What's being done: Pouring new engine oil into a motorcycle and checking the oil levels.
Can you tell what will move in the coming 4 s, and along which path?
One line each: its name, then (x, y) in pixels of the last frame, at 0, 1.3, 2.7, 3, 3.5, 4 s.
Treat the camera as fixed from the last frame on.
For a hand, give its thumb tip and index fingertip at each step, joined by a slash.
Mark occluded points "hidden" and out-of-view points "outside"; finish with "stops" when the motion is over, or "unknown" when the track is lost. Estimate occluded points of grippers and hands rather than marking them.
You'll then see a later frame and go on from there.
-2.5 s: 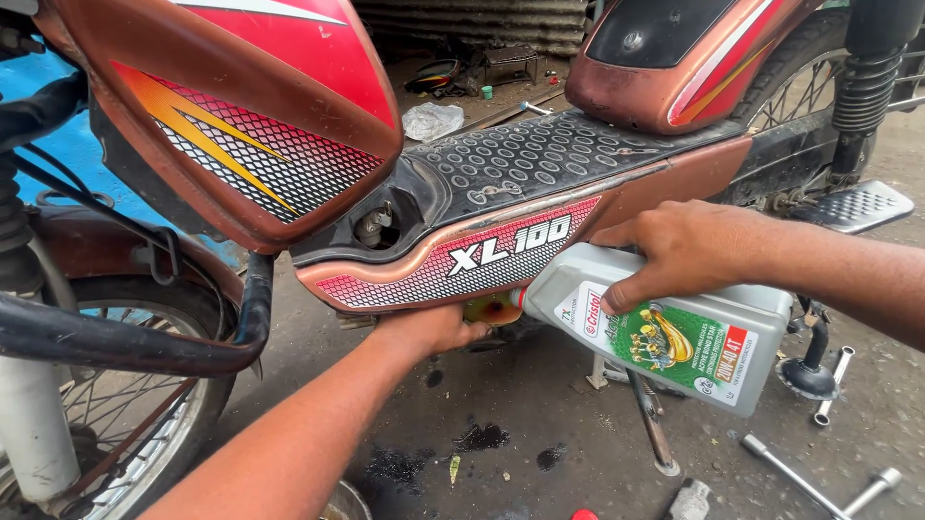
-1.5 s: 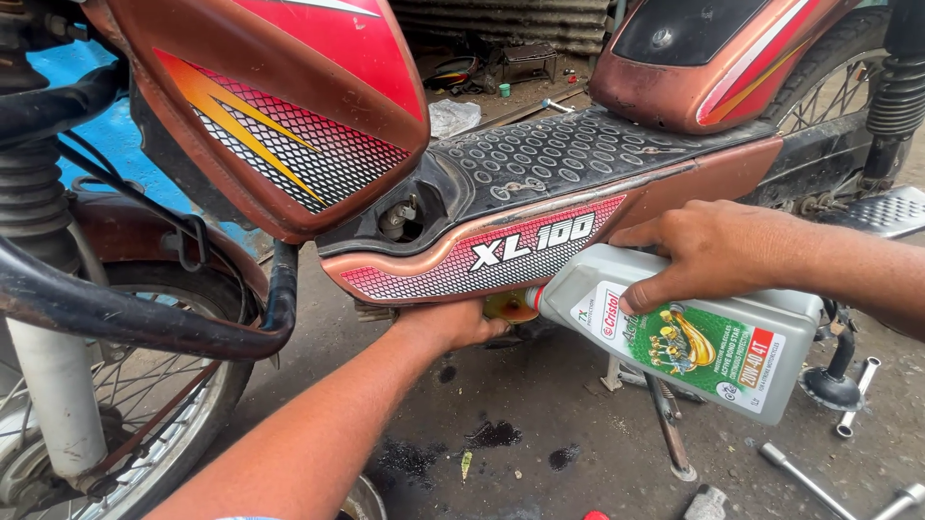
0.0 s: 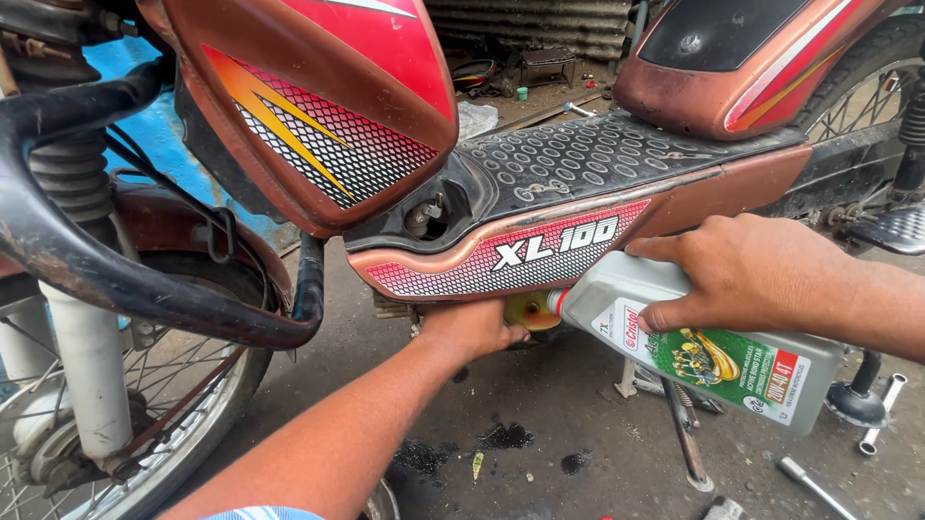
silver Castrol oil bottle: (699, 341) (688, 325) (671, 319) (670, 319) (669, 320) (666, 326)
yellow funnel: (530, 311) (526, 313) (516, 314) stops
right hand: (645, 326)/(636, 251) (646, 371)/(601, 284) (590, 379)/(546, 312) stops

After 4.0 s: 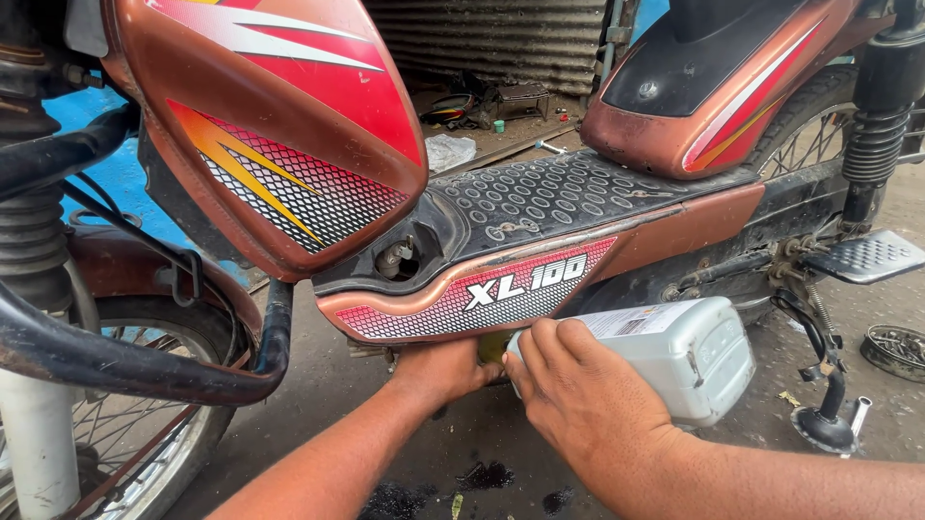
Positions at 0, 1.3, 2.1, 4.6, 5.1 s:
silver Castrol oil bottle: (637, 358) (656, 430) (675, 455) hidden hidden
yellow funnel: (491, 345) (507, 350) (515, 346) (506, 337) (512, 344)
left hand: (498, 377)/(486, 331) (499, 377)/(487, 321) (505, 375)/(495, 313) (513, 368)/(482, 328) (515, 378)/(484, 343)
right hand: (561, 412)/(518, 347) (621, 416)/(621, 314) (694, 452)/(672, 344) unknown

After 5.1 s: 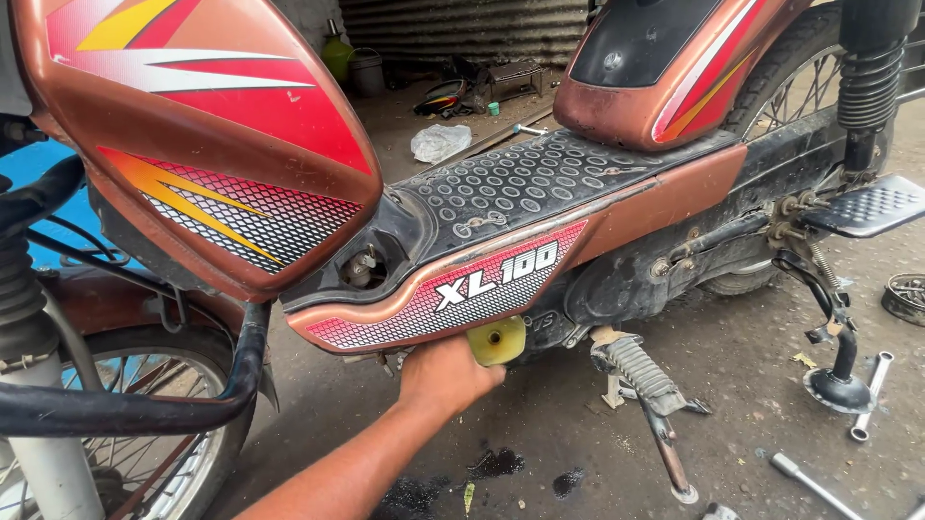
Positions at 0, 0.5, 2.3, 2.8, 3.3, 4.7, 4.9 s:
dark grey rag: hidden hidden hidden hidden (524, 495) (453, 480) (443, 470)
left hand: (500, 375)/(470, 343) (512, 389)/(462, 351) (568, 475)/(544, 419) outside (548, 454)/(532, 443) (456, 485)/(435, 456) (458, 453)/(448, 432)

